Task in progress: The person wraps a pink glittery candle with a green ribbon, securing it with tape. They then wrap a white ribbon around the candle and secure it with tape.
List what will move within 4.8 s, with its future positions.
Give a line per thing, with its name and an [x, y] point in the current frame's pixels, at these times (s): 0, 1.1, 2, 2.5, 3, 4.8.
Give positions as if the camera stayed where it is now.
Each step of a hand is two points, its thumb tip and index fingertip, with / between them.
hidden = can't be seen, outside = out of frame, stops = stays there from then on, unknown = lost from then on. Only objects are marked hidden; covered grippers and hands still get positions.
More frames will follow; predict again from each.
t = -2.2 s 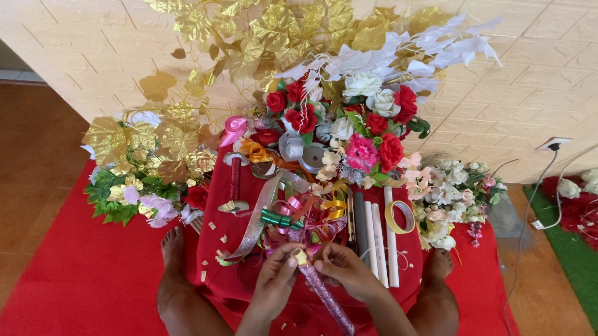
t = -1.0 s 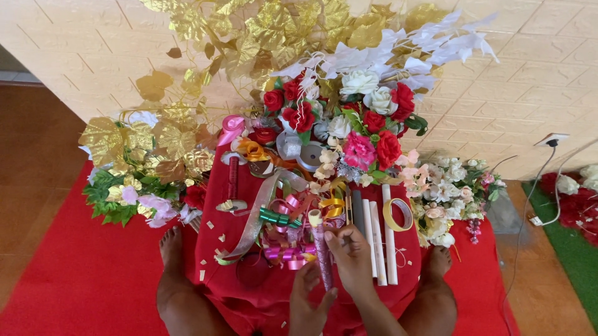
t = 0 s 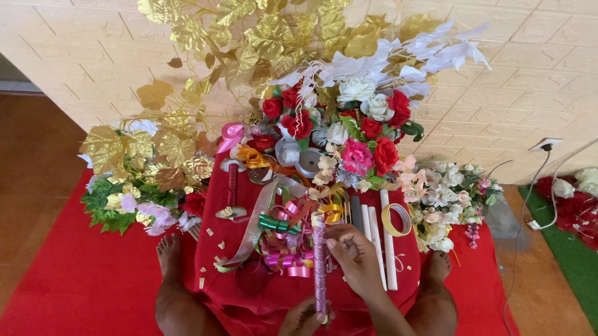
pink glittery ribbon-wrapped candle: [320, 268] [325, 273] [329, 310] [332, 309] [335, 258] [317, 234]
left hand: [325, 313]/[331, 306] [271, 332]/[260, 297] [307, 287]/[313, 273] [307, 289]/[321, 262] [336, 309]/[316, 282] [314, 275]/[321, 267]
right hand: [331, 242]/[332, 247] [332, 250]/[340, 253] [323, 291]/[333, 289] [328, 289]/[340, 288] [345, 236]/[346, 241] [330, 225]/[333, 228]

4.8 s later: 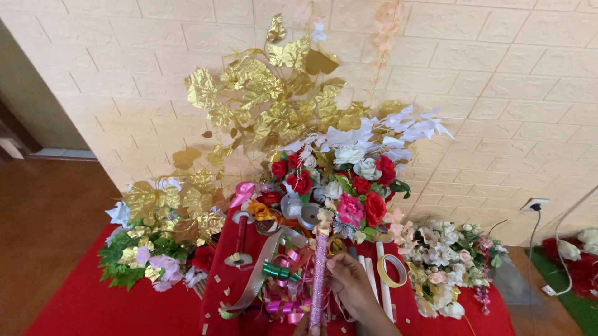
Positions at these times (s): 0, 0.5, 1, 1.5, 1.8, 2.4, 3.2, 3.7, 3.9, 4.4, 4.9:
pink glittery ribbon-wrapped candle: [319, 279] [327, 266] [326, 262] [323, 266] [323, 266] [324, 270] [331, 267] [332, 267] [331, 267] [331, 269] [332, 273]
left hand: [316, 324]/[324, 318] [320, 300]/[342, 301] [327, 276]/[332, 277] [325, 280]/[327, 278] [325, 281]/[327, 279] [325, 280]/[331, 279] [331, 279]/[334, 275] [334, 285]/[338, 279] [334, 285]/[339, 278] [336, 285]/[342, 286] [335, 288]/[345, 285]
right hand: [328, 265]/[332, 268] [333, 246]/[334, 252] [332, 251]/[333, 258] [334, 258]/[334, 263] [334, 258]/[333, 263] [334, 258]/[333, 264] [338, 260]/[340, 263] [339, 257]/[340, 260] [339, 257]/[340, 260] [339, 259]/[341, 263] [338, 261]/[341, 266]

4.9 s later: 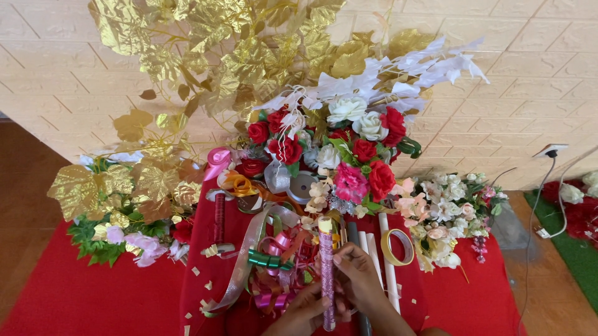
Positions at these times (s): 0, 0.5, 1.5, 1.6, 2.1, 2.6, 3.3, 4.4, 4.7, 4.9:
pink glittery ribbon-wrapped candle: [327, 273] [326, 268] [320, 292] [321, 288] [318, 281] [320, 279] [318, 283] [320, 284] stops
left hand: [331, 297]/[343, 288] [319, 283]/[317, 275] [287, 266]/[292, 260] [286, 268]/[296, 256] [295, 262]/[296, 259] [291, 264]/[291, 235] [309, 272]/[313, 266] [306, 273]/[315, 267] [307, 277]/[314, 267] [309, 279]/[316, 268]
right hand: [334, 258]/[337, 262] [327, 261]/[330, 265] [314, 283]/[315, 285] [317, 281]/[317, 282] [318, 280]/[317, 280] [322, 277]/[321, 275] [319, 274]/[315, 271] [321, 271]/[317, 273] [321, 270]/[320, 275] [323, 274]/[325, 276]

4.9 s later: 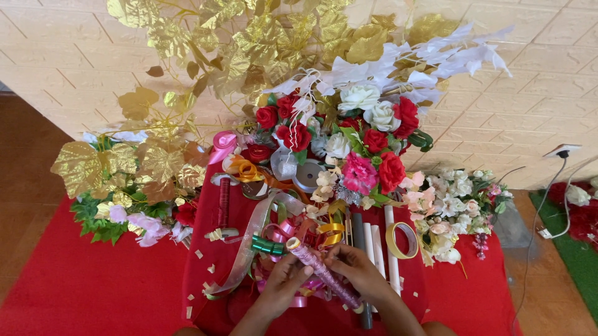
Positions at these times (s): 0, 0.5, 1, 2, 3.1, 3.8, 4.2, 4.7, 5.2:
pink glittery ribbon-wrapped candle: [325, 274] [323, 274] [315, 265] [318, 268] [318, 269] [310, 262] stops
left hand: [313, 267]/[320, 257] [312, 268]/[321, 254] [314, 263]/[311, 254] [311, 266]/[309, 243] [307, 263]/[311, 250] stops

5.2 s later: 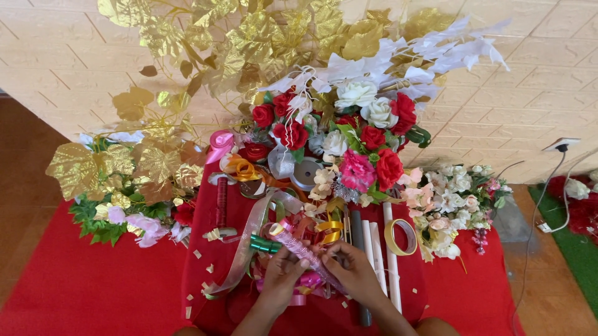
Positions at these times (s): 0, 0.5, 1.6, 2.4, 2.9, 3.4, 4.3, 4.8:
pink glittery ribbon-wrapped candle: [309, 259] [305, 256] [304, 255] [301, 255] [302, 256] [298, 253] stops

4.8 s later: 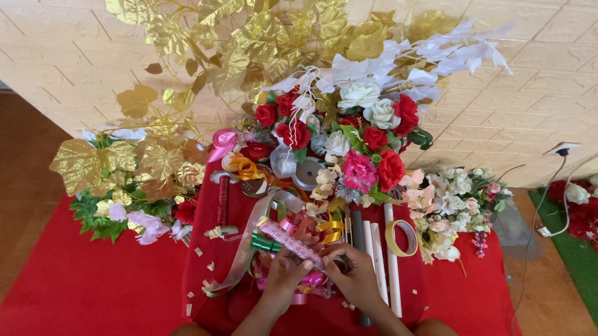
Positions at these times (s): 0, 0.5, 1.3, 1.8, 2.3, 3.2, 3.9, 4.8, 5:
pink glittery ribbon-wrapped candle: [298, 248] [300, 253] [297, 252] [293, 251] [294, 256] [291, 246] [302, 254] [292, 248] [286, 243]
left hand: [312, 263]/[310, 237] [310, 263]/[304, 263] [311, 262]/[312, 251] [312, 262]/[307, 249] [313, 266]/[315, 260] [315, 259]/[310, 250] [313, 265]/[312, 249] [299, 255]/[299, 251] [295, 248]/[293, 246]
right hand: [321, 259]/[322, 261] [327, 256]/[325, 260] [327, 255]/[326, 261] [325, 256]/[326, 259] [331, 252]/[329, 258] [325, 253]/[323, 255] [332, 261]/[327, 262] [320, 262]/[323, 251] [318, 256]/[315, 248]

